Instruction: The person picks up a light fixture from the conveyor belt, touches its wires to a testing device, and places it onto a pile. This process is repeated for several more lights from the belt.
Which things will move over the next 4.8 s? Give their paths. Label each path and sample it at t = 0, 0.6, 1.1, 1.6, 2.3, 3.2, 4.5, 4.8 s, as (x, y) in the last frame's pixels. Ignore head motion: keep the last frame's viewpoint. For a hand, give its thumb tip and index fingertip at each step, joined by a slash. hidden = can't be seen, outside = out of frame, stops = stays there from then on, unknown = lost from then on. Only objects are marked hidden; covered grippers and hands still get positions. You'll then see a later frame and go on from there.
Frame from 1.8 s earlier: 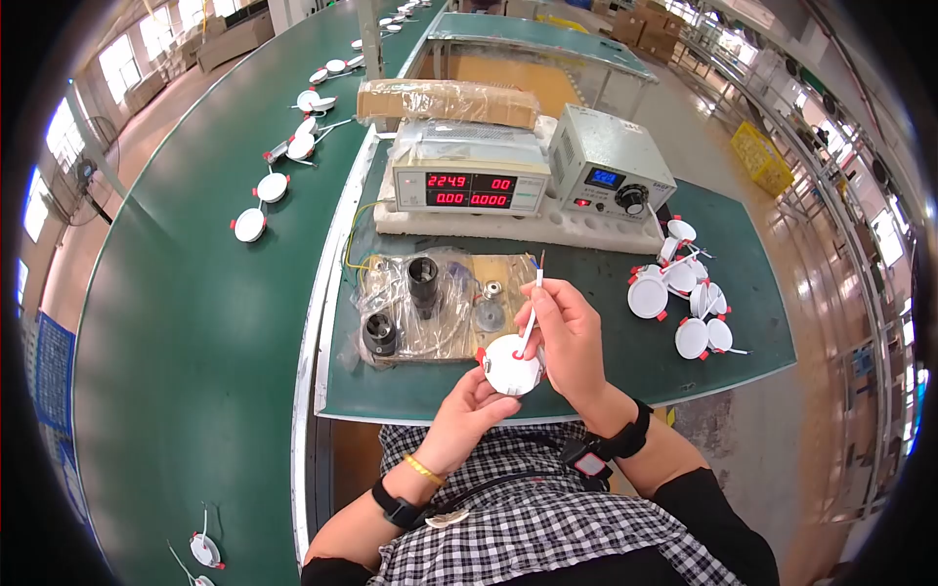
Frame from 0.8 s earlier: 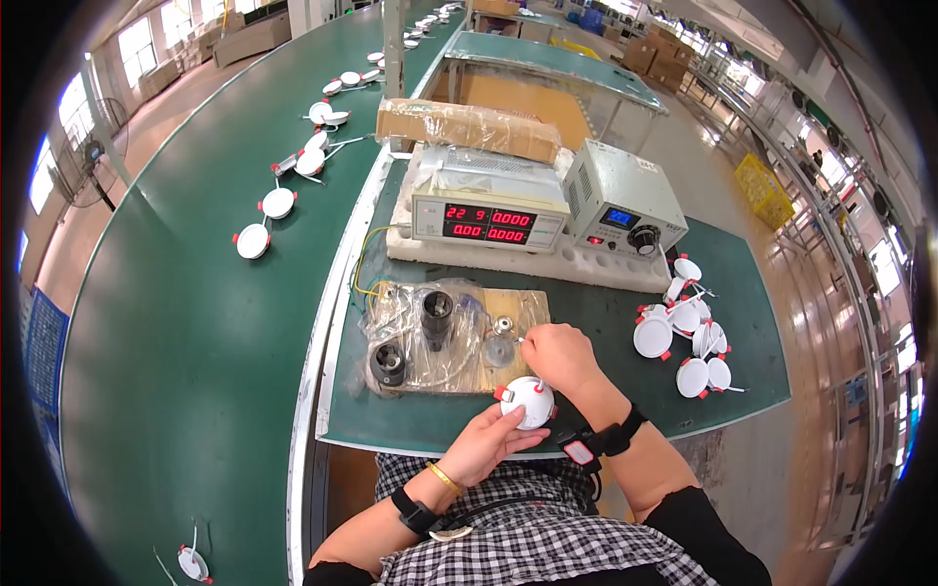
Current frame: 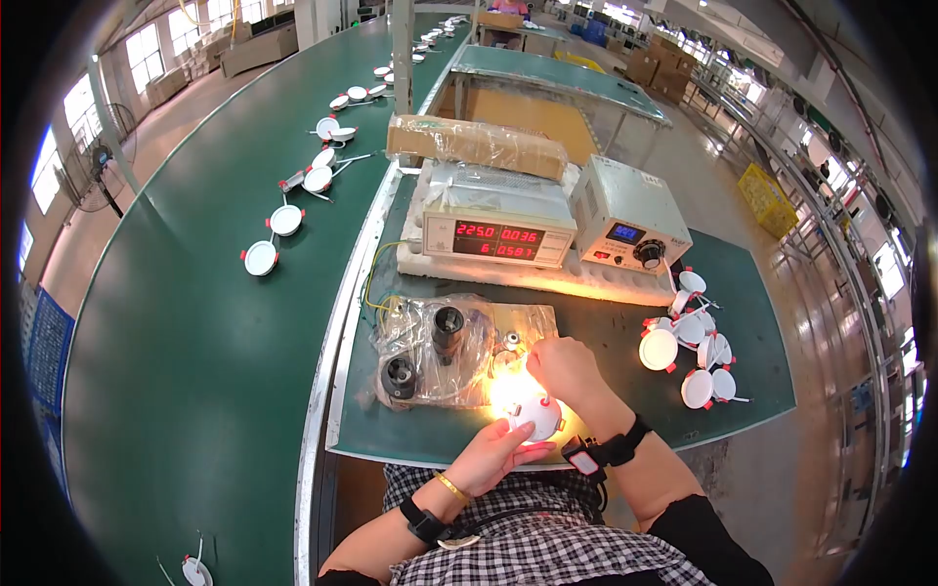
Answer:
white round downlight with red clips: (533, 416) (534, 417) (536, 415) (535, 415) (535, 414) (535, 416) (167, 560) (167, 560)
white round downlight with red clips: (261, 258) (261, 258) (261, 258) (261, 258) (261, 258) (261, 258) (246, 284) (233, 323)
left hand: (529, 424)/(546, 422) (538, 430)/(544, 419) (539, 430)/(546, 422) (539, 429)/(548, 422) (539, 428)/(547, 419) (537, 429)/(548, 425) (263, 294)/(236, 273) (241, 322)/(241, 316)
right hand: (534, 361)/(542, 366) (533, 362)/(540, 366) (533, 361)/(540, 365) (533, 358)/(539, 365) (535, 361)/(540, 365) (533, 358)/(541, 366) (512, 396)/(512, 389) (489, 406)/(486, 403)

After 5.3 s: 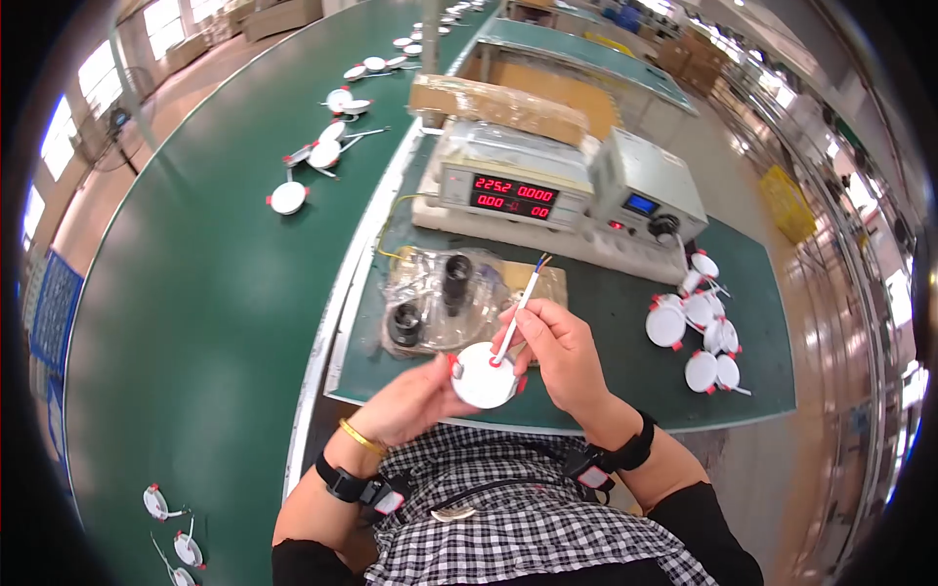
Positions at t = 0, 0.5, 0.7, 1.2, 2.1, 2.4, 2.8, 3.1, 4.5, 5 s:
white round downlight with red clips: (484, 375) (542, 411) (533, 411) (539, 368) (549, 372) (546, 372) (546, 372) (546, 374) (545, 379) (206, 451)
left hand: (446, 355)/(483, 357) (519, 325)/(533, 300) (513, 329)/(517, 316) (531, 388)/(532, 365) (545, 376)/(560, 375) (548, 381)/(561, 374) (549, 384)/(556, 371) (553, 388)/(562, 369) (530, 359)/(563, 371) (197, 422)/(190, 424)
right hand: (521, 317)/(498, 315) (539, 360)/(528, 361) (535, 360)/(523, 359) (565, 317)/(553, 310) (544, 326)/(552, 336) (548, 330)/(551, 336) (549, 330)/(551, 337) (549, 330)/(551, 336) (545, 330)/(553, 341) (522, 364)/(519, 353)

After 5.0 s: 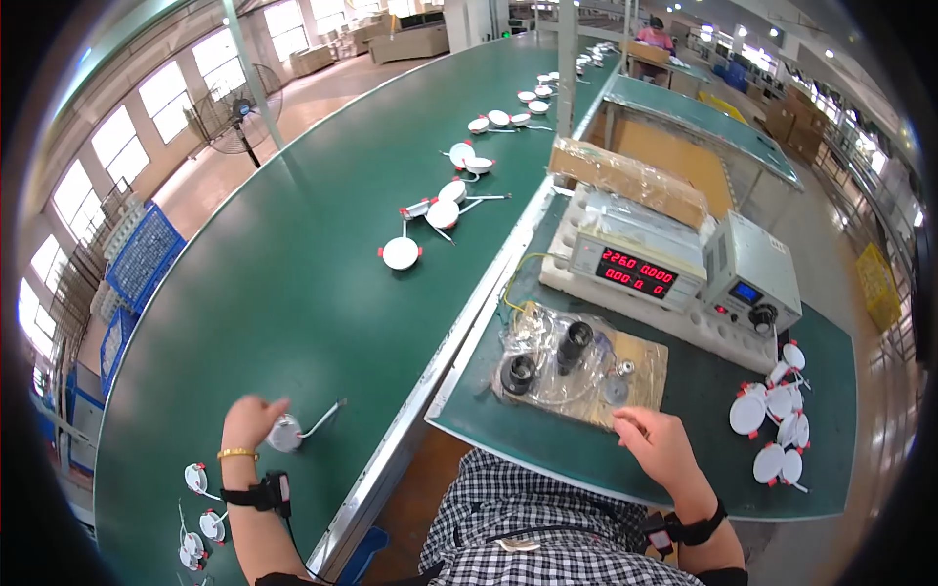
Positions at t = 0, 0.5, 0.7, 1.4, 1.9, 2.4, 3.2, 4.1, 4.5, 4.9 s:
white round downlight with red clips: (284, 432) (259, 436) stops
white round downlight with red clips: (400, 253) (394, 252) (392, 293) (637, 474) (636, 475) (637, 442) stops
left hand: (291, 406)/(280, 406) (408, 265)/(387, 239) (380, 291)/(403, 280) (602, 435)/(619, 379) (627, 412)/(641, 383) (625, 453)/(632, 436) (636, 445)/(645, 443) stops
right hand: (619, 427)/(618, 417) (614, 424)/(612, 417) (581, 419)/(573, 407) (655, 420)/(643, 410) (659, 421)/(651, 413) (666, 397)/(663, 388) (645, 397)/(650, 405) stops

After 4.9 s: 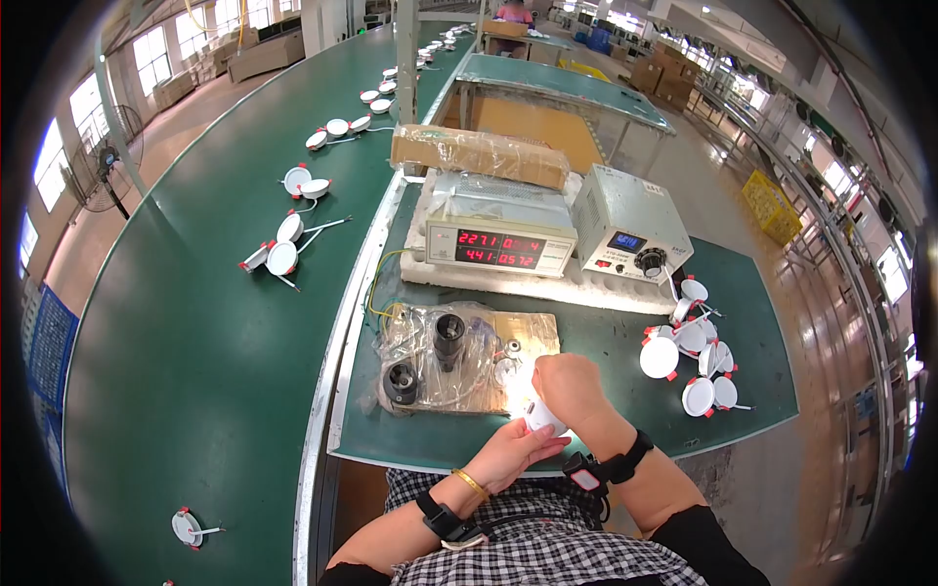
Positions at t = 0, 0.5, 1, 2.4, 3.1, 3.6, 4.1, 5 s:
left hand: (550, 425)/(562, 420) (551, 426)/(562, 421) (552, 425)/(562, 421) (550, 423)/(562, 423) (550, 422)/(563, 417) (549, 419)/(560, 412) (556, 444)/(555, 417) (548, 440)/(548, 426)

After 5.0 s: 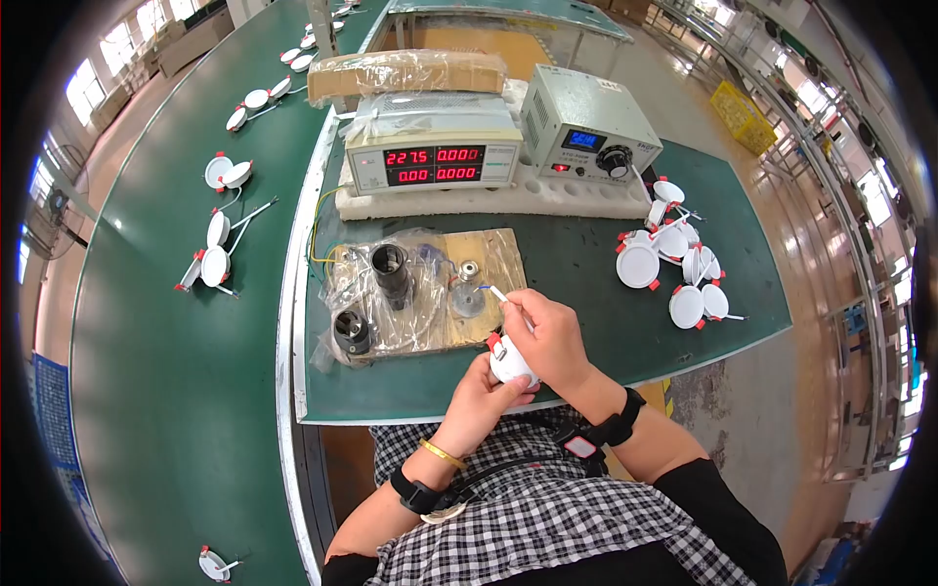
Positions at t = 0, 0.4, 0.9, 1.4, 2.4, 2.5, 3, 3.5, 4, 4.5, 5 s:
white round downlight with red clips: (514, 360) (515, 360) (512, 356) (533, 349) (518, 353) (518, 353) (524, 349) (528, 340) (528, 344) (241, 571) (241, 571)
white round downlight with red clips: (191, 272) (191, 272) (191, 272) (191, 272) (191, 272) (191, 272) (191, 272) (191, 272) (191, 272) (191, 272) (159, 322)
left hand: (520, 374)/(520, 356) (520, 373)/(523, 360) (496, 360)/(523, 353) (514, 351)/(541, 347) (519, 366)/(535, 350) (519, 366)/(535, 350) (517, 354)/(540, 347) (502, 334)/(536, 337) (502, 340)/(536, 344) (220, 497)/(206, 486) (176, 326)/(174, 326)
right hand: (511, 307)/(511, 302) (508, 306)/(508, 302) (504, 296)/(506, 291) (508, 295)/(516, 301) (489, 294)/(491, 294) (490, 293)/(492, 293) (498, 287)/(500, 287) (505, 290)/(513, 293) (510, 296)/(518, 295) (468, 333)/(460, 310) (468, 367)/(457, 350)

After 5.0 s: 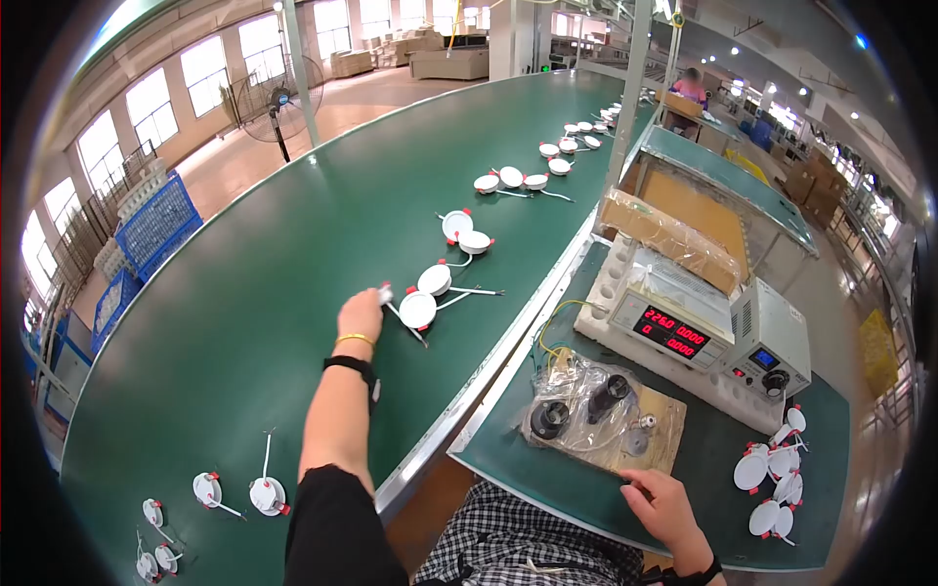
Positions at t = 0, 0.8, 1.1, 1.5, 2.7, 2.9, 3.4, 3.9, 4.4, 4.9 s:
white round downlight with red clips: (381, 296) (625, 519) (630, 527) (633, 505) (660, 510) (652, 511) stops
left hand: (374, 303)/(372, 301) (631, 457)/(647, 415) (651, 449)/(672, 429) (641, 447)/(646, 430) (659, 501)/(666, 508) (653, 495)/(662, 503) stops
right hand: (627, 491)/(626, 477) (646, 483)/(637, 479) (653, 492)/(645, 484) (665, 478)/(660, 468) (671, 461)/(669, 467) (665, 455)/(662, 462) stops

